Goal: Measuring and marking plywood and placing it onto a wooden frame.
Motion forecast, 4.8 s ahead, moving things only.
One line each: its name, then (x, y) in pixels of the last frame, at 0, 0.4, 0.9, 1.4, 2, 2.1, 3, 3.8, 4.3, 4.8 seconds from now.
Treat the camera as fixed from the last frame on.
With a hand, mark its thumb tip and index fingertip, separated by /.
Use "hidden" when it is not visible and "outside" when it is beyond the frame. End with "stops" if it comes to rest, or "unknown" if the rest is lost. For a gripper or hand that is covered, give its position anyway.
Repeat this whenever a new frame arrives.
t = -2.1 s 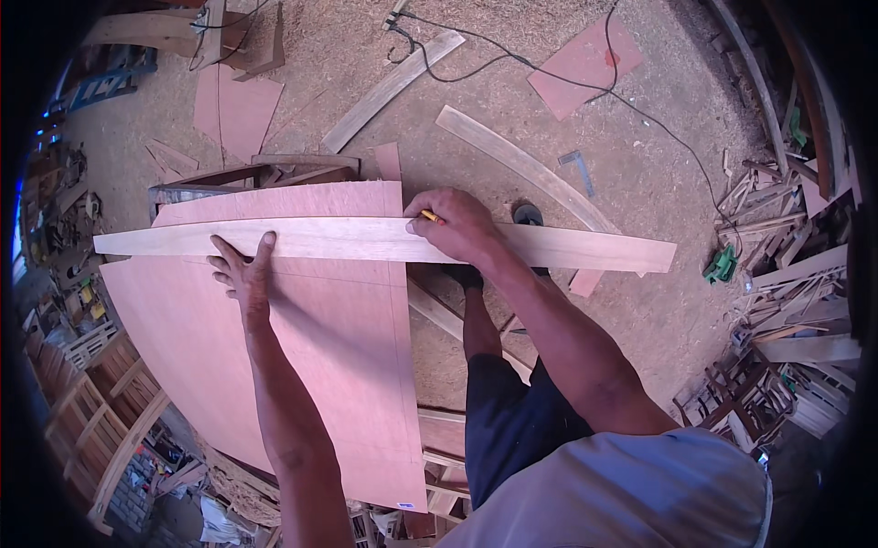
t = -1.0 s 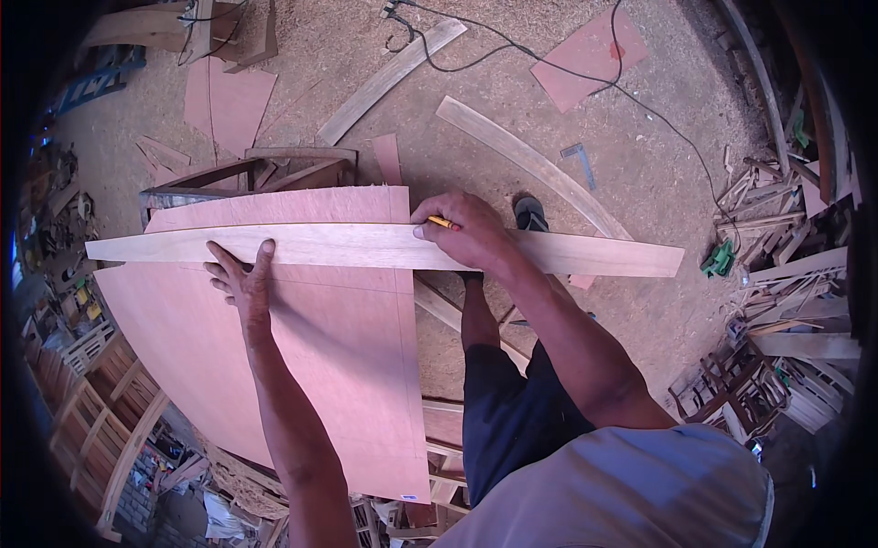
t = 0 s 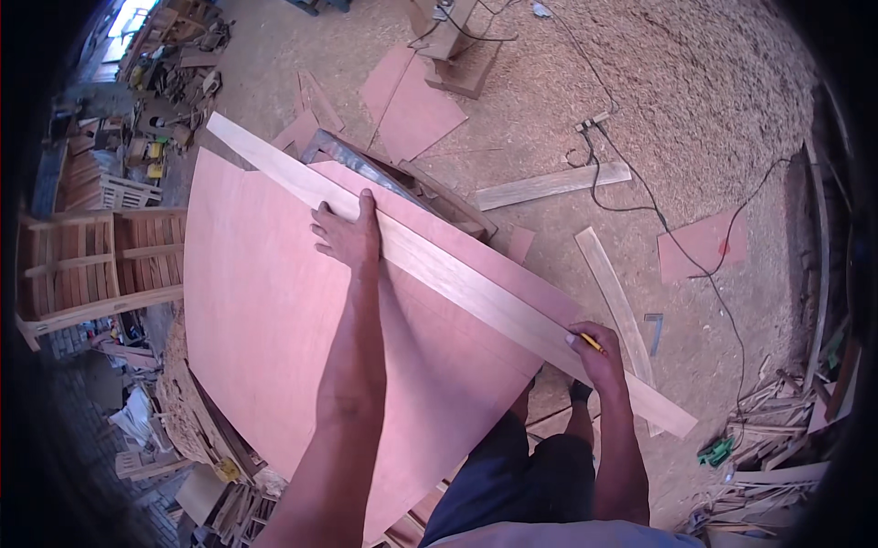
long pale wooden strip: (436, 269) (430, 262) (428, 262) (427, 263) (429, 266) (446, 268) (441, 274) (444, 265) (483, 298) (458, 186)
yellow pencil: (590, 341) (600, 345) (600, 348) (601, 349) (596, 345) (600, 345) (586, 261) (396, 198) (543, 245) (689, 306)
left hand: (370, 195)/(320, 209) (377, 192)/(328, 205) (375, 196)/(329, 207) (375, 197)/(329, 208) (372, 192)/(334, 198) (381, 188)/(346, 192) (464, 301)/(392, 238) (472, 300)/(401, 237) (461, 296)/(388, 237) (485, 420)/(445, 404)
right hand: (569, 342)/(570, 332) (576, 342)/(576, 335) (575, 345)/(575, 338) (576, 348)/(576, 341) (570, 345)/(570, 337) (577, 343)/(578, 334) (585, 264)/(587, 251) (393, 200)/(391, 194) (639, 364)/(634, 353) (670, 295)/(672, 297)

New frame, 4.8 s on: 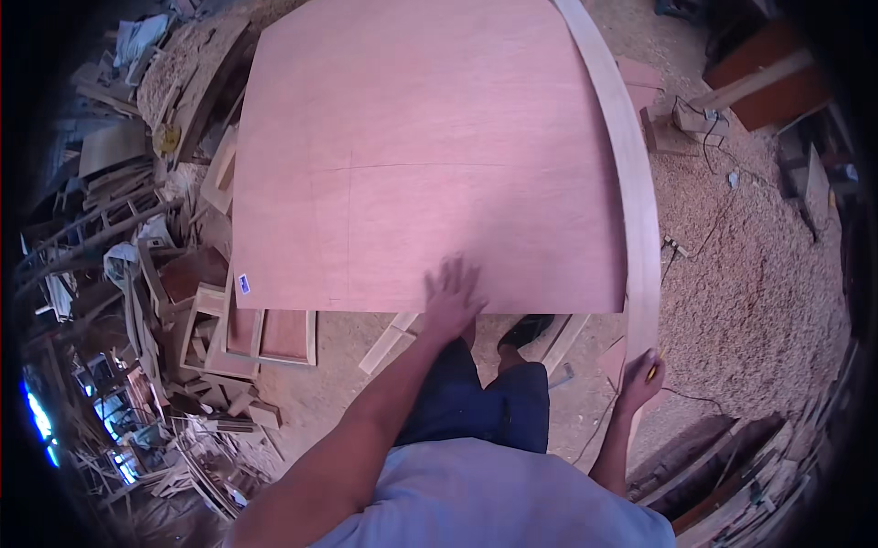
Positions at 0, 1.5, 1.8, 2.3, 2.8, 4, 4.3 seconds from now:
long pale wooden strip: (637, 185) (624, 92) (631, 88) (688, 58) (516, 5) (557, 80) (557, 80)
yellow pencil: (652, 371) (649, 303) (648, 306) (683, 302) (667, 150) (409, 277) (403, 289)
large pink plywood sheet: (425, 144) (422, 172) (437, 164) (457, 153) (440, 166) (437, 121) (432, 126)
wooden frame with plywood panel: (272, 336) (272, 336) (272, 336) (272, 336) (272, 336) (248, 290) (245, 289)
left hand: (486, 302)/(476, 263) (377, 356)/(396, 360) (366, 327)/(382, 328) (358, 292)/(357, 305) (388, 305)/(347, 297) (247, 294)/(231, 286) (244, 293)/(233, 284)
right hand: (653, 354)/(647, 358) (629, 287)/(645, 289) (628, 291)/(646, 295) (683, 276)/(677, 294) (649, 137)/(660, 142) (404, 314)/(409, 275) (397, 329)/(403, 288)

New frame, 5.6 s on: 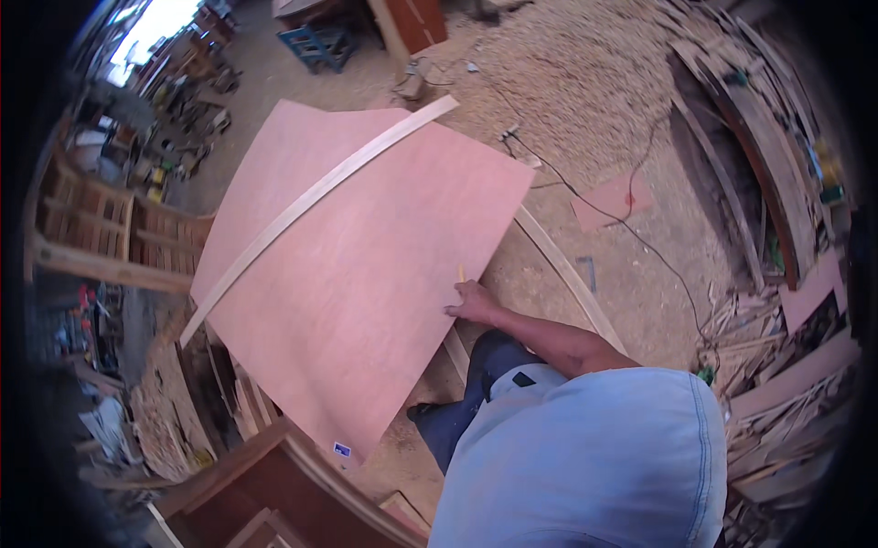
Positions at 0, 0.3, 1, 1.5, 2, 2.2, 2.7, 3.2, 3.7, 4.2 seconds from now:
yellow pencil: (462, 277) (437, 313) hidden hidden (512, 246) (518, 238) (530, 210) (529, 213) (530, 212) (537, 207)
large pink plywood sheet: (350, 253) (371, 214) (357, 215) stops
wooden frame with plywood panel: (268, 507) (297, 373) (428, 227) (439, 214) (422, 229) stops
left hand: outside (201, 513)/(146, 479) (367, 203)/(376, 182) (379, 205)/(388, 177) (341, 203)/(341, 182) (342, 198)/(342, 182) (353, 190)/(346, 186) (352, 190)/(343, 186) (356, 189)/(348, 188) (347, 191)/(339, 188)
right hand: (446, 309)/(460, 281) (426, 334)/(423, 320) (504, 275)/(513, 271) (508, 281)/(517, 279) (483, 254)/(506, 244) (485, 240)/(513, 240) (486, 214)/(524, 212) (492, 223)/(526, 216) (499, 225)/(530, 215) (500, 212)/(531, 207)

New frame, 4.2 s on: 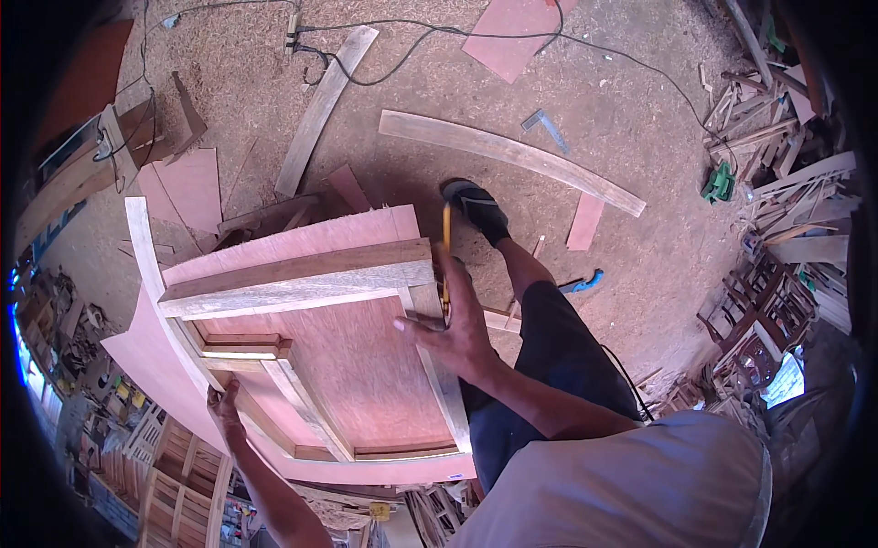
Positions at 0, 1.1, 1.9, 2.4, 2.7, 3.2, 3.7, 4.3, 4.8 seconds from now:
yellow pencil: (446, 233) (427, 232) hidden hidden hidden (425, 222) stops
left hand: (233, 383)/(223, 374) (237, 388)/(225, 373) (242, 365)/(235, 358) (237, 363)/(219, 362) (234, 362)/(221, 365) (231, 367)/(217, 374) (232, 368)/(210, 375) (231, 366)/(220, 371) (234, 367)/(225, 367)
right hand: (400, 320)/(437, 249) (390, 308)/(431, 243) (415, 287)/(444, 232) (411, 281)/(441, 227) (408, 282)/(431, 229) (399, 293)/(422, 237) (398, 299)/(426, 238) stops

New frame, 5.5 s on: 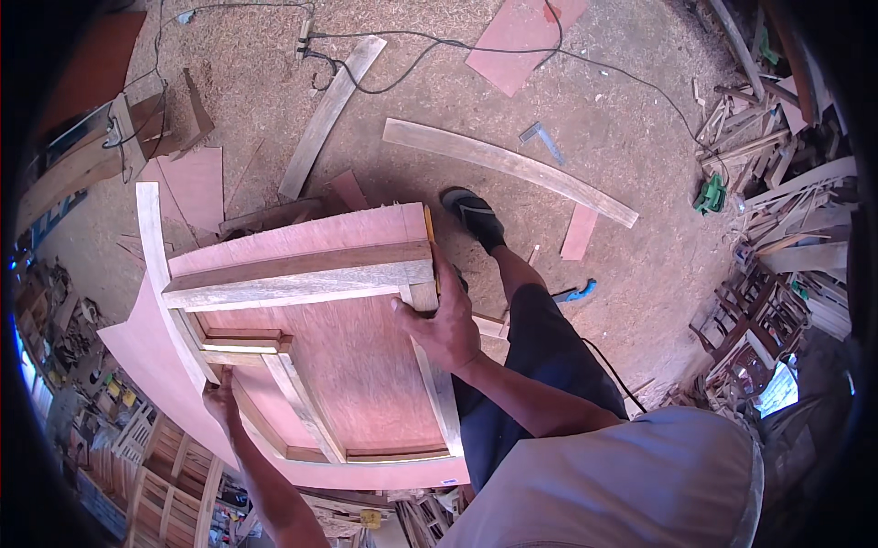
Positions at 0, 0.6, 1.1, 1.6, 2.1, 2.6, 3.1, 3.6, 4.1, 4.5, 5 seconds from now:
wooden frame with plywood panel: (327, 358) (325, 359) (327, 355) (332, 352) (330, 357) (355, 364) (348, 355) (343, 353) (338, 353) (339, 352) (344, 361)
left hand: (227, 364)/(219, 368) (223, 364)/(209, 371) (228, 361)/(218, 372) (231, 361)/(214, 361) (418, 468)/(408, 480) (468, 436)/(457, 426) (461, 443)/(455, 428) (452, 446)/(452, 434) (447, 440)/(452, 432) (448, 442)/(457, 429) (442, 440)/(444, 434)
right hand: (399, 300)/(435, 240) (396, 301)/(434, 239) (399, 297)/(436, 237) (396, 292)/(426, 234) (414, 252)/(444, 206) (397, 165)/(395, 171) (361, 135)/(366, 122) (357, 127)/(363, 110) (361, 132)/(361, 114) (353, 126)/(356, 115) (378, 141)/(382, 136)

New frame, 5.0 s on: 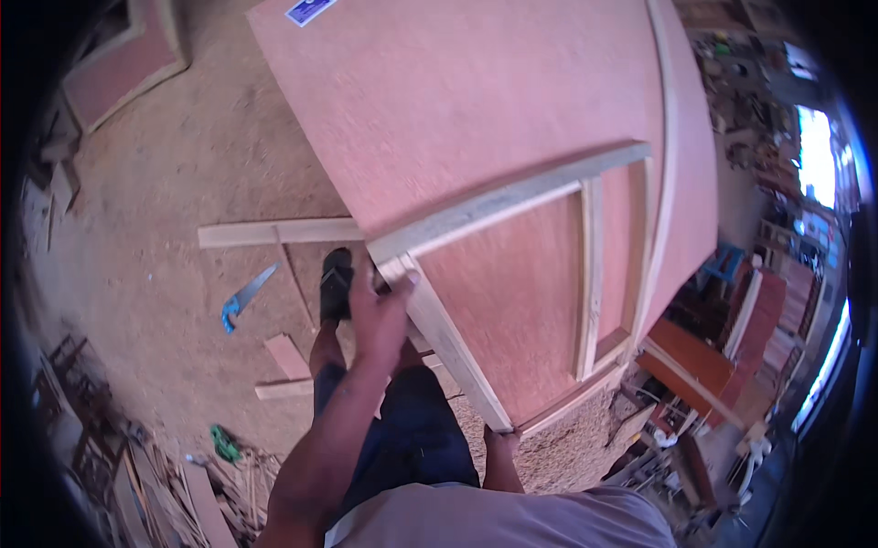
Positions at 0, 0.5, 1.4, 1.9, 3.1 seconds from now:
wooden frame with plywood panel: (521, 281) (528, 270) (507, 255) (508, 277) (530, 290)
left hand: (412, 276)/(386, 242) (444, 248)/(401, 216) (410, 240)/(378, 224) (409, 249)/(381, 233) (434, 261)/(400, 244)
right hand: (517, 424)/(509, 414) (510, 423)/(504, 414) (498, 420)/(486, 420) (502, 421)/(488, 422) (525, 438)/(508, 430)

